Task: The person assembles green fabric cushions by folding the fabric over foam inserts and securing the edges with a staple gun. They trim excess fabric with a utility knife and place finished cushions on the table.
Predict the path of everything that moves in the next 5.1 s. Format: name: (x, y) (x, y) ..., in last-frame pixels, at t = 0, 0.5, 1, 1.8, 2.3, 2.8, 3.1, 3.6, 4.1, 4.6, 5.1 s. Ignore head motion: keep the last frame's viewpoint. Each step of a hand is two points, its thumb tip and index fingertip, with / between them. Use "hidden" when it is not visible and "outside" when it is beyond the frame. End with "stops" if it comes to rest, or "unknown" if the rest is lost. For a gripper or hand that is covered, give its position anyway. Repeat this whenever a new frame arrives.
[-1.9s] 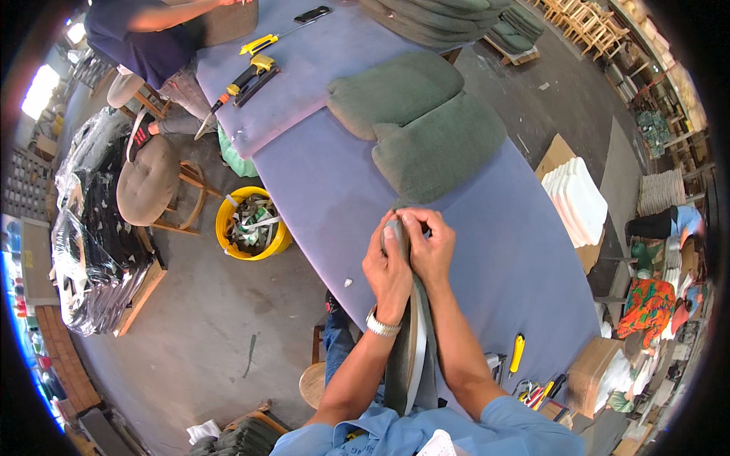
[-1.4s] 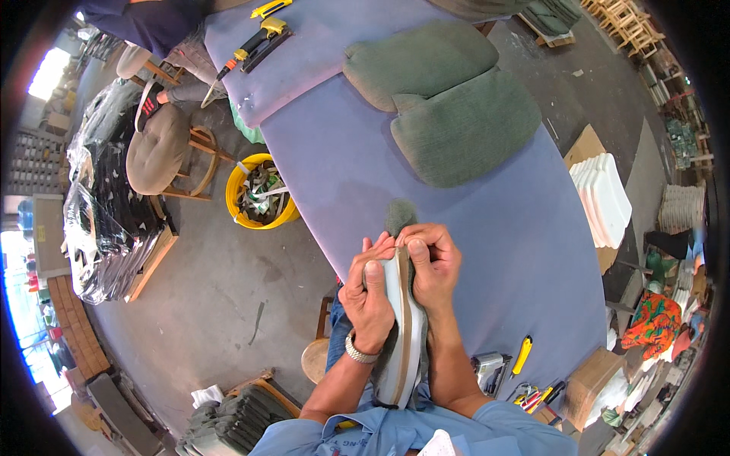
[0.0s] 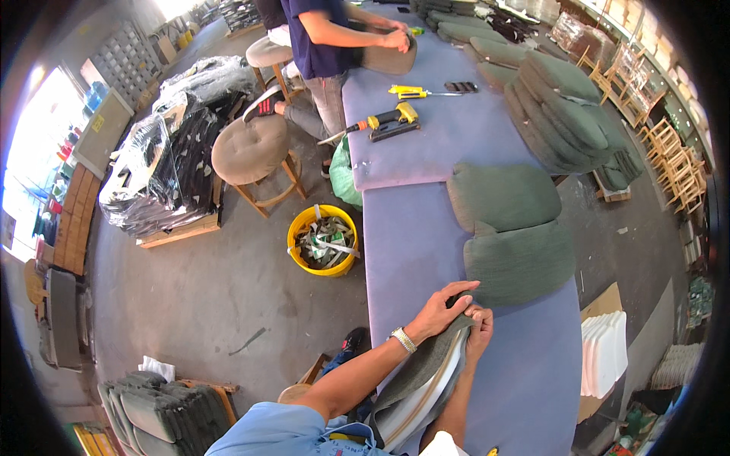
green fabric cushion with foam insert: (424, 376) (438, 367) (437, 373) (453, 374) (458, 371) (459, 366) (450, 367) (449, 371) (448, 372) (446, 375) (511, 435)
silver pneumatic staple gun: hidden hidden (445, 455) (505, 365) (505, 352) (501, 346) (503, 338) (508, 342) (509, 344) (508, 383) (462, 429)
left hand: (468, 298)/(475, 283) (479, 296)/(484, 275) (476, 304)/(481, 281) (476, 317)/(482, 288) (476, 328)/(486, 292) (475, 322)/(485, 291) (491, 284)/(488, 305) (497, 293)/(481, 313) (497, 292)/(482, 314) (493, 262)/(485, 295) (537, 418)/(494, 423)
right hand: (478, 315)/(473, 318) (497, 395)/(501, 392) (449, 447)/(451, 447) (507, 372)/(517, 347) (507, 358)/(508, 331) (506, 349)/(510, 328) (505, 346)/(510, 325) (510, 351)/(514, 326) (508, 349)/(512, 328) (497, 397)/(510, 372) (492, 405)/(504, 392)

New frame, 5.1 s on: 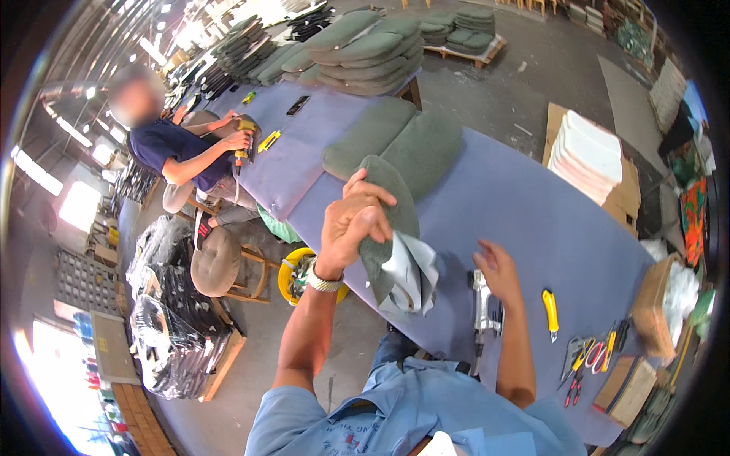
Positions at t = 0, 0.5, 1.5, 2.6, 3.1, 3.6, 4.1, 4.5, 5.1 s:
green fabric cushion with foam insert: (394, 237) (340, 265) (302, 238) (299, 235) (308, 251) (421, 203) (416, 206) (407, 223) (407, 244)
left hand: (369, 207)/(375, 242) (286, 257)/(292, 275) (296, 243)/(301, 200) (287, 220)/(279, 197) (280, 242)/(282, 221) (432, 227)/(418, 189) (427, 195)/(438, 175) (403, 217)/(423, 206) (408, 224)/(398, 218)
right hand: (472, 260)/(477, 244) (347, 187)/(348, 200) (319, 220)/(327, 196) (295, 165)/(307, 193) (361, 186)/(361, 202) (481, 156)/(466, 155) (457, 163)/(456, 158) (404, 220)/(426, 202) (415, 236)/(431, 227)

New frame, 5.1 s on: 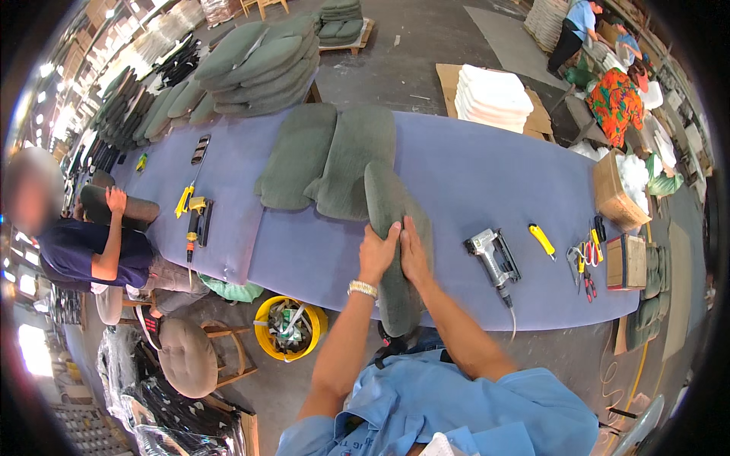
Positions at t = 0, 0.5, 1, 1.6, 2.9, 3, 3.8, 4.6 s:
green fabric cushion with foam insert: (396, 245) (396, 215) (293, 321) (286, 352) (447, 237) (449, 236) (464, 220) (460, 202)
left hand: (394, 225)/(372, 224) (366, 270)/(349, 241) (297, 328)/(257, 289) (211, 332)/(243, 324) (458, 259)/(426, 244) (456, 260)/(423, 241) (450, 164)/(451, 163) (443, 177)/(447, 185)
right hand: (400, 234)/(406, 218) (407, 141)/(413, 101) (287, 323)/(268, 264) (282, 353)/(249, 342) (449, 166)/(445, 180) (449, 166)/(444, 185) (454, 163)/(451, 175) (462, 181)/(459, 191)

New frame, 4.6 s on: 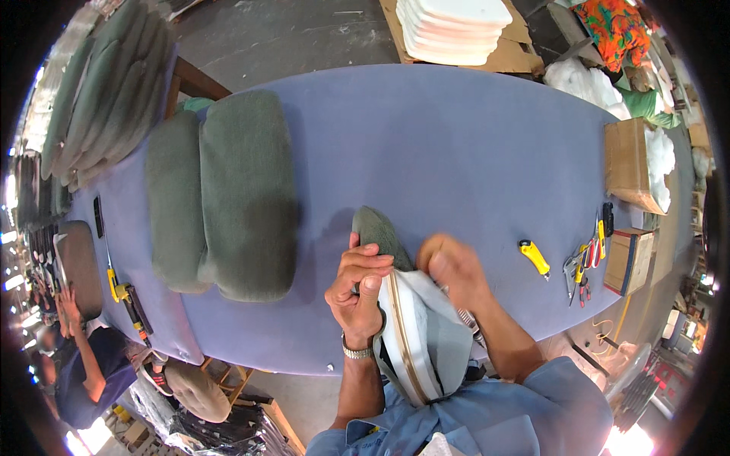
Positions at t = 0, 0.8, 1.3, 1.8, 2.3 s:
green fabric cushion with foam insert: (411, 313) (392, 321) (402, 319) (401, 314) (398, 305)
silver pneumatic staple gun: (470, 324) (470, 324) (462, 292) (443, 267) (421, 260)
left hand: (380, 271)/(389, 270) (369, 212)/(379, 191) (385, 235)/(374, 192) (396, 245)/(379, 197) (398, 255)/(386, 196)
right hand: (418, 260)/(413, 260) (372, 260)/(370, 215) (456, 311)/(466, 271) (462, 303)/(422, 216) (436, 302)/(407, 223)

